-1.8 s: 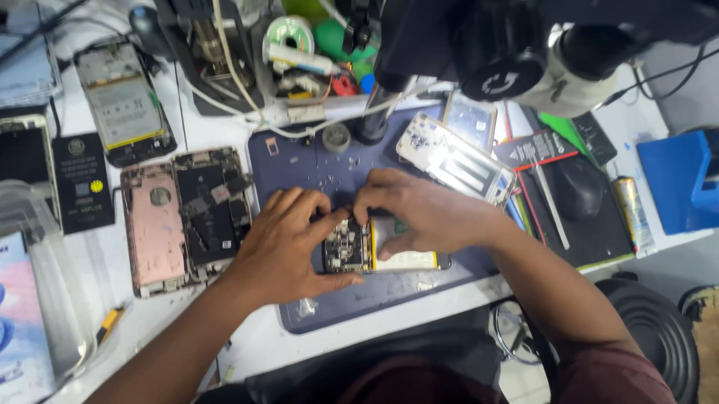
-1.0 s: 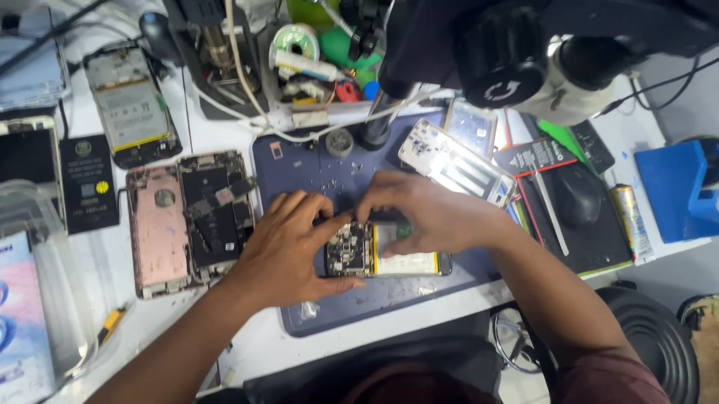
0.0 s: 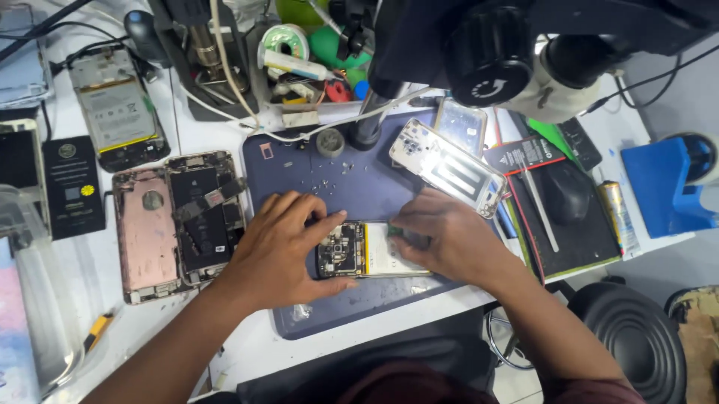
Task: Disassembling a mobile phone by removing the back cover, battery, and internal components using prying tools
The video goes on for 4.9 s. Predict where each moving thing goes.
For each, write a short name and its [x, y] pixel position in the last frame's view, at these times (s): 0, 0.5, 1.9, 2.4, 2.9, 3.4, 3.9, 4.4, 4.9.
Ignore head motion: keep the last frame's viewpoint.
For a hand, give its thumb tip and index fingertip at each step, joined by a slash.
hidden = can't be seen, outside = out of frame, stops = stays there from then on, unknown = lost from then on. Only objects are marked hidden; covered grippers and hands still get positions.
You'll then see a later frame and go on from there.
silver phone battery with yellow edge: [393, 250] [386, 251] [386, 251] [393, 252] [385, 251] [391, 256] [390, 257] [390, 258] [411, 296]
left hand: [350, 284]/[344, 215] [348, 283]/[339, 221] [350, 283]/[342, 221] [349, 284]/[341, 224] [351, 285]/[343, 222] [357, 293]/[354, 229] [358, 288]/[353, 230] [358, 289]/[354, 231] [364, 290]/[355, 225]
right hand: [388, 239]/[388, 227] [395, 244]/[389, 225] [394, 233]/[391, 229] [409, 225]/[399, 218] [394, 235]/[396, 227] [389, 242]/[391, 212] [396, 231]/[391, 230] [406, 241]/[398, 237] [443, 282]/[446, 276]

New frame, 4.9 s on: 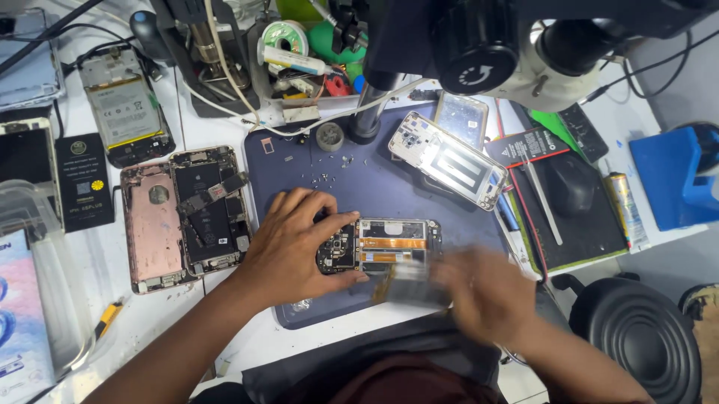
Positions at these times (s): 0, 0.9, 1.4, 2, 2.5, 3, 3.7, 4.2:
opened black smartphone: [379, 246] [366, 245] [347, 247] [379, 246] stops
silver phone battery with yellow edge: [411, 285] [478, 152] stops
right hand: [443, 271]/[446, 265] [365, 274]/[357, 253] [363, 276]/[377, 267] [420, 254]/[421, 260] [481, 172]/[491, 170] [470, 163]/[493, 169] [533, 120]/[570, 156] [540, 120]/[571, 147]

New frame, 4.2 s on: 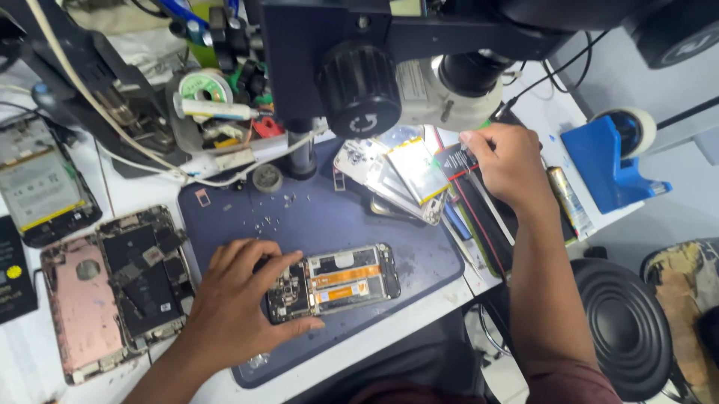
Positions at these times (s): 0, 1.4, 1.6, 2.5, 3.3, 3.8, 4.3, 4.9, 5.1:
silver phone battery with yellow edge: [418, 169] [418, 169] [418, 169] [418, 169] [415, 167] [453, 151] [412, 184] [454, 157] [431, 169]
right hand: [469, 132]/[500, 155] [418, 168]/[427, 155] [439, 151]/[436, 153] [447, 161]/[459, 164] [406, 184]/[435, 166] [453, 168]/[460, 146] [418, 206]/[419, 182] [454, 178]/[460, 156] [430, 193]/[434, 172]

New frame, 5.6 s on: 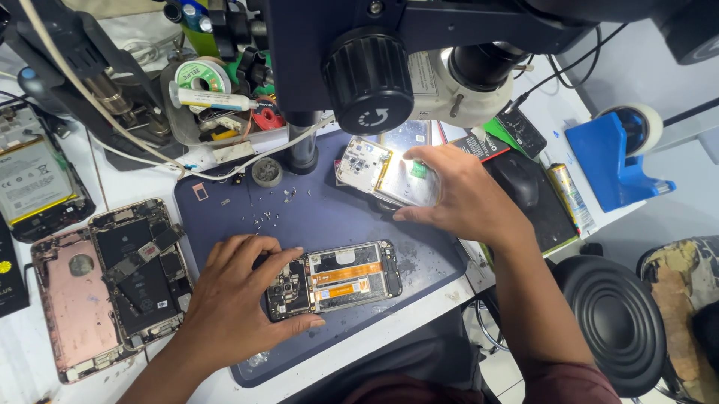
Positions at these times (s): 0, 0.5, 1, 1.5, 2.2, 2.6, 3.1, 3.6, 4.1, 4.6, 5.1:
opened black smartphone: [335, 279] [334, 279] [334, 280] [333, 279] [332, 280] [330, 279] [328, 279] [324, 262] [318, 243] stops
silver phone battery with yellow edge: [409, 180] [446, 166] [415, 165] [506, 140] [533, 118] [545, 107] stops
white phone midframe with metal plate: [380, 172] [419, 158] [414, 147] [487, 138] hidden hidden hidden hidden [539, 83] stops
glossy phone back cover: [407, 138] [407, 138] [408, 184] [500, 155] [524, 128] [534, 116] stops
left hand: [319, 324]/[299, 250] [320, 326]/[299, 249] [320, 324]/[299, 251] [317, 320]/[299, 249] [319, 325]/[296, 252] [318, 324]/[298, 249] [316, 323]/[296, 251] [293, 287]/[280, 250] [363, 272]/[339, 205] [376, 253]/[354, 199] [376, 258]/[355, 207]
right hand: [399, 221]/[407, 162] [430, 204]/[444, 146] [380, 178]/[436, 152] [482, 169]/[506, 125] [523, 117]/[561, 75] [351, 292]/[339, 266] [359, 269]/[357, 271] [375, 251]/[359, 239] [351, 252]/[341, 243] [382, 234]/[377, 249] [381, 240]/[370, 252]

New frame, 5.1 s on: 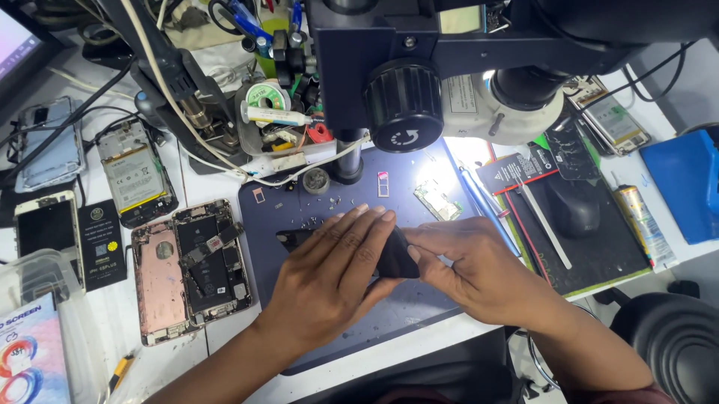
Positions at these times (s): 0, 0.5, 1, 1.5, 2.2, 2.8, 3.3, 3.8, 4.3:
opened black smartphone: [357, 250] [359, 255] [362, 261] [365, 268] [360, 277] [358, 282] [368, 275] stops
green plastic sheet: [541, 141] [541, 141] [541, 141] [541, 141] [541, 141] [541, 141] [541, 141] [529, 152] [515, 164]
left hand: [409, 269]/[390, 219] [411, 277]/[393, 227] [412, 282]/[396, 234] [415, 305]/[399, 262] [417, 315]/[403, 275] [422, 302]/[396, 267] [403, 290]/[372, 256] [405, 284]/[381, 266] [404, 281]/[374, 254]
right hand: [411, 251]/[403, 262] [416, 265]/[389, 252] [414, 261]/[435, 291] [416, 277]/[438, 301] [412, 295]/[430, 312] [409, 296]/[419, 312] [487, 153]/[528, 182] [533, 133]/[548, 129] [500, 161]/[505, 149]

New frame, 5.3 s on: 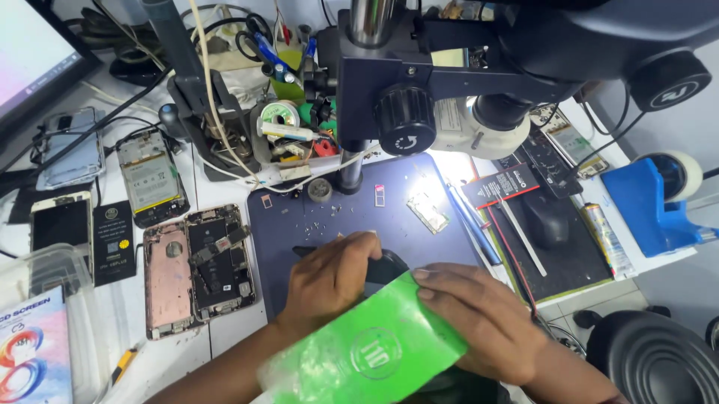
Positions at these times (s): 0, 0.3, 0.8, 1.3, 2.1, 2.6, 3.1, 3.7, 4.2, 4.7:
opened black smartphone: [368, 269] [363, 269] [359, 270] [358, 272] [399, 251] [336, 240] [334, 252] [338, 259] stops
green plastic sheet: [368, 350] [357, 348] [353, 344] [354, 345] [507, 239] [473, 207] [468, 243] [447, 271] [438, 306] [434, 268]
left hand: [357, 255]/[375, 251] [370, 266]/[377, 256] [375, 270]/[380, 256] [376, 270]/[381, 261] [362, 273]/[337, 227] [293, 211]/[289, 203] [303, 233]/[294, 212] [321, 246]/[317, 237] [316, 252]/[316, 241] [320, 253]/[315, 245]
right hand: [426, 326]/[425, 291] [406, 309]/[410, 293] [407, 308]/[410, 290] [412, 318]/[413, 295] [444, 230]/[467, 231] [400, 251]/[409, 239] [405, 263]/[416, 262] [391, 261]/[396, 258] [391, 274]/[394, 249] [400, 270]/[400, 268]

